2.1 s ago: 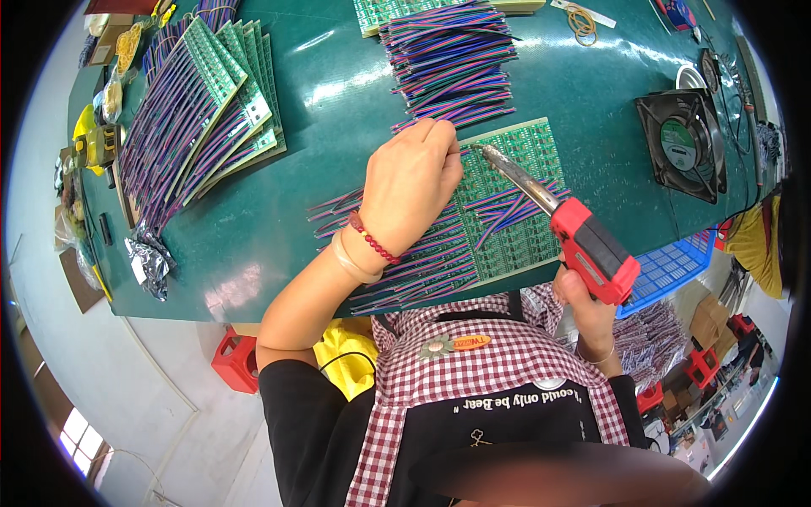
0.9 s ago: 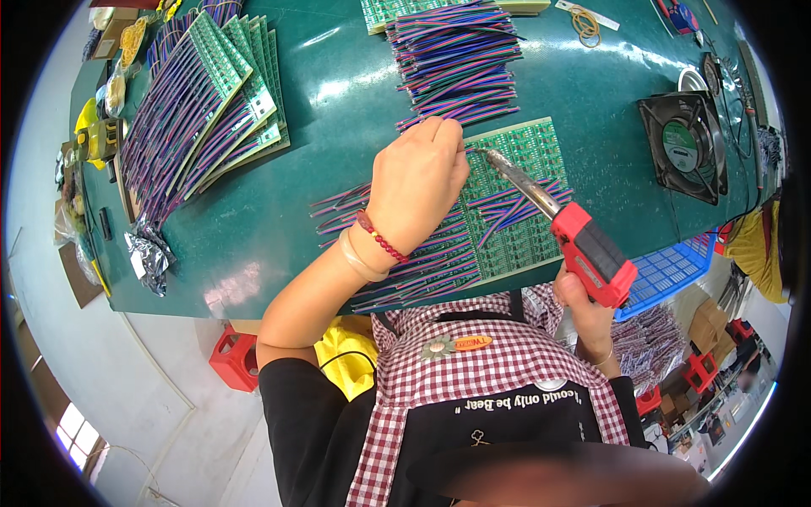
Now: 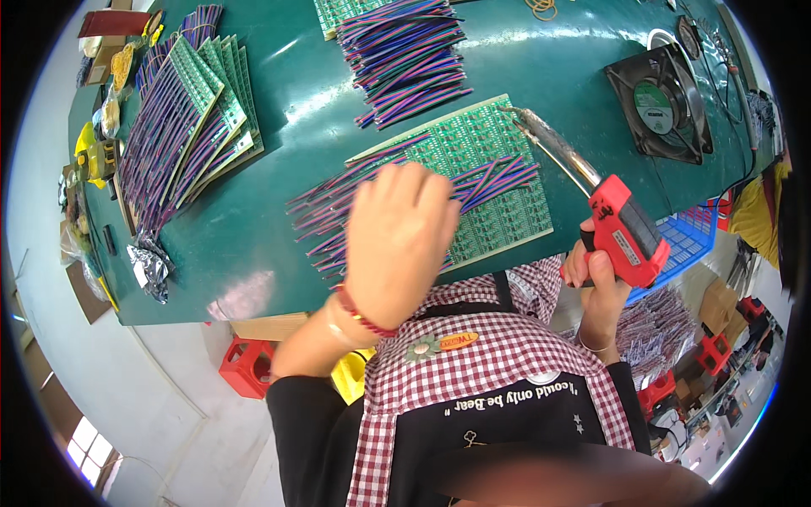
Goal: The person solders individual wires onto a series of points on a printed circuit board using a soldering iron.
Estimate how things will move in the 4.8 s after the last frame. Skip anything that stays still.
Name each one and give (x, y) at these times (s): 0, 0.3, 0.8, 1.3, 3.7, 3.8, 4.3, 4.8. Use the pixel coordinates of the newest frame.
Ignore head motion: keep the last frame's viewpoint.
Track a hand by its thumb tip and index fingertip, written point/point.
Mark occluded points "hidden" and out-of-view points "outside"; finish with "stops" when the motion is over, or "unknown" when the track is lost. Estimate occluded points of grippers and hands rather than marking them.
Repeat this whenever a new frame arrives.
red soldering gun: (611, 209) (614, 218) (568, 216) (556, 218) (561, 223) (567, 223) (556, 222) (566, 225)
multicolored ribbon wire: hidden (481, 164) (427, 143) (437, 145) hidden (438, 149) stops
left hand: (445, 201)/(441, 189) (474, 182)/(466, 176) (417, 152)/(413, 149) (429, 159)/(425, 157) unknown
right hand: (597, 251)/(585, 220) (598, 260)/(586, 226) (558, 265)/(551, 228) (539, 272)/(542, 242) (543, 275)/(548, 246) (547, 280)/(548, 252) (540, 273)/(543, 246) (546, 277)/(549, 249)

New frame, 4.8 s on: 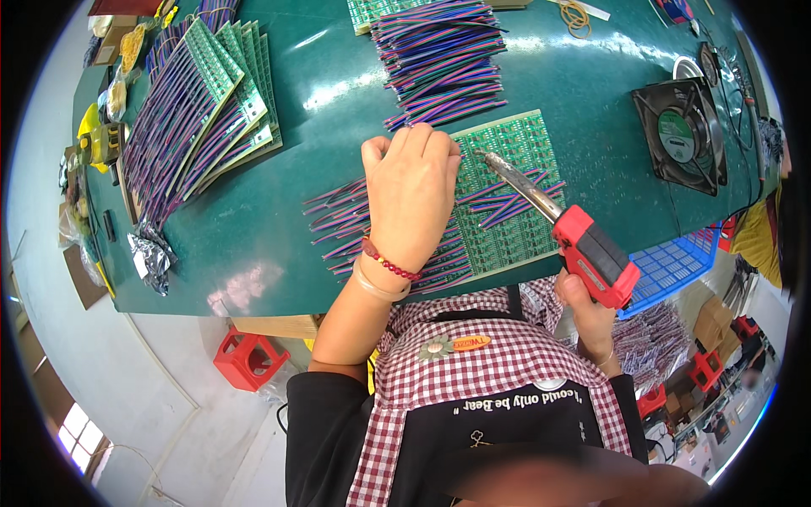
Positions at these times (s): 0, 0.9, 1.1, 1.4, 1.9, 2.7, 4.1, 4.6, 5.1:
red soldering gun: (578, 233) (628, 225) (633, 226) (607, 231) (581, 230) (570, 235) (575, 241) (580, 245) (570, 243)
multicolored ribbon wire: (461, 151) (408, 153) stops
multicolored ribbon wire: hidden (511, 164) (487, 159) (452, 156) (453, 157) stops
left hand: (452, 156)/(448, 154) (495, 170)/(494, 165) (476, 163)/(474, 160) (443, 161)/(440, 158) (445, 169)/(441, 166) (449, 168)/(445, 169) stops
right hand: (556, 283)/(559, 256) (610, 264)/(605, 229) (616, 267)/(608, 232) (595, 275)/(580, 240) (570, 273)/(560, 244) (549, 284)/(550, 269) stops

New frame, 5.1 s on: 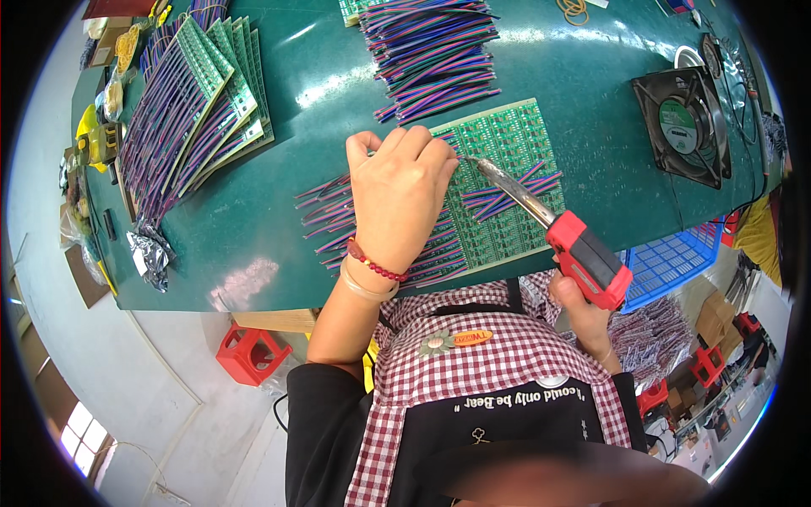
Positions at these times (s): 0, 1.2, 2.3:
red soldering gun: (572, 238) (648, 227) (613, 211)
multicolored ribbon wire: (456, 153) (404, 149) hidden
multicolored ribbon wire: hidden (529, 157) (418, 159)
left hand: (450, 157)/(443, 162) (514, 166)/(508, 158) (411, 171)/(404, 166)
right hand: (552, 285)/(552, 268) (634, 267)/(615, 232) (607, 264)/(579, 216)

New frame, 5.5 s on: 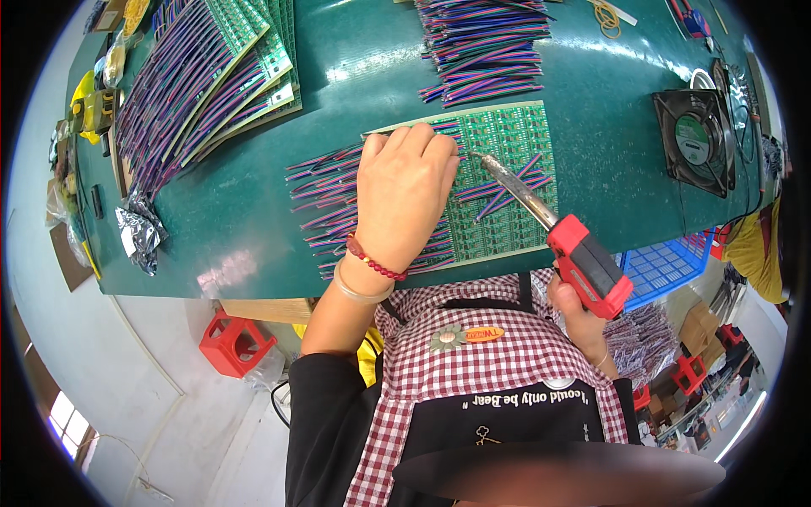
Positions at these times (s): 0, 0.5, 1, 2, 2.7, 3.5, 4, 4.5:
red soldering gun: (573, 243) (579, 247) (577, 245) (576, 242) (702, 269) (752, 257) (570, 242) (564, 244)
left hand: (450, 159)/(445, 157) (450, 157)/(447, 156) (450, 158)/(447, 156) (453, 158)/(447, 157) (458, 161)/(457, 158) (432, 160)/(428, 158) (446, 160)/(440, 159) (448, 159)/(444, 159)
right hand: (550, 288)/(554, 259) (552, 291)/(556, 259) (550, 292)/(555, 257) (550, 290)/(557, 259) (676, 306)/(661, 261) (730, 278)/(725, 240) (547, 289)/(545, 274) (539, 291)/(542, 273)

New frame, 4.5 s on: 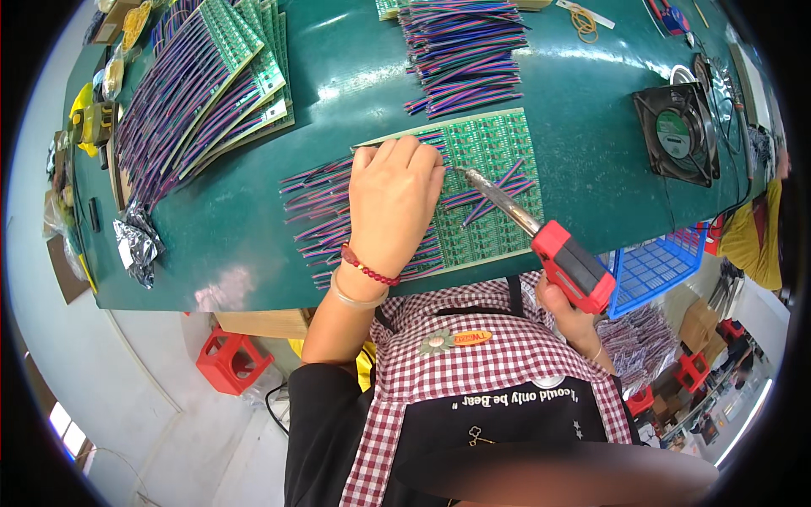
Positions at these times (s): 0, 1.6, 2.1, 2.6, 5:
red soldering gun: (555, 247) (558, 247) (567, 247) (556, 242) (566, 234)
right hand: (532, 294)/(535, 277) (534, 294)/(536, 274) (542, 293)/(541, 280) (538, 289)/(541, 262) (550, 286)/(551, 251)

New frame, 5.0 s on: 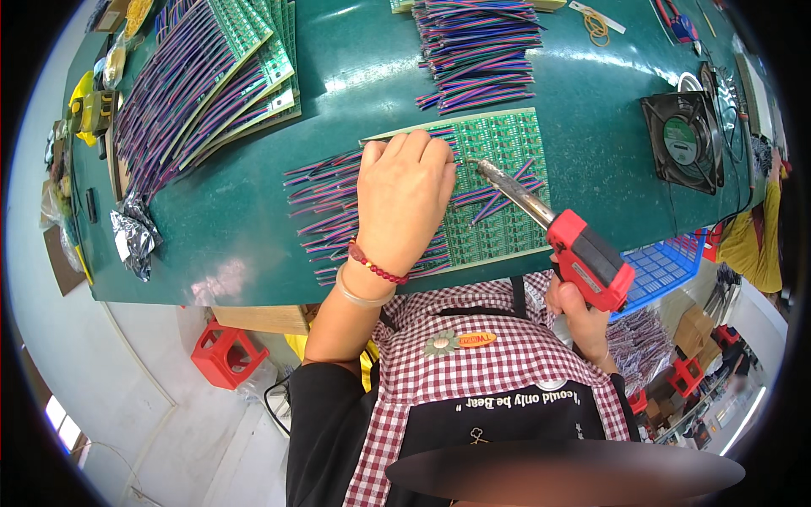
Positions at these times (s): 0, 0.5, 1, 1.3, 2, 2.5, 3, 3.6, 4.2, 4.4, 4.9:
red soldering gun: (572, 237) (574, 236) (566, 236) (638, 238) (747, 233) (745, 278) (581, 239) (572, 234) stops
left hand: (445, 164)/(441, 164) (446, 164)/(442, 165) (443, 165)/(439, 165) (448, 164)/(445, 163) (414, 177)/(415, 165) (421, 165)/(419, 158) (435, 164)/(433, 157) (440, 168)/(438, 162) (439, 165)/(441, 157) stops
right hand: (555, 288)/(555, 253) (556, 288)/(554, 259) (551, 289)/(552, 253) (632, 292)/(611, 248) (729, 228)/(720, 216) (725, 306)/(723, 247) (578, 289)/(561, 249) (566, 282)/(552, 249) stops

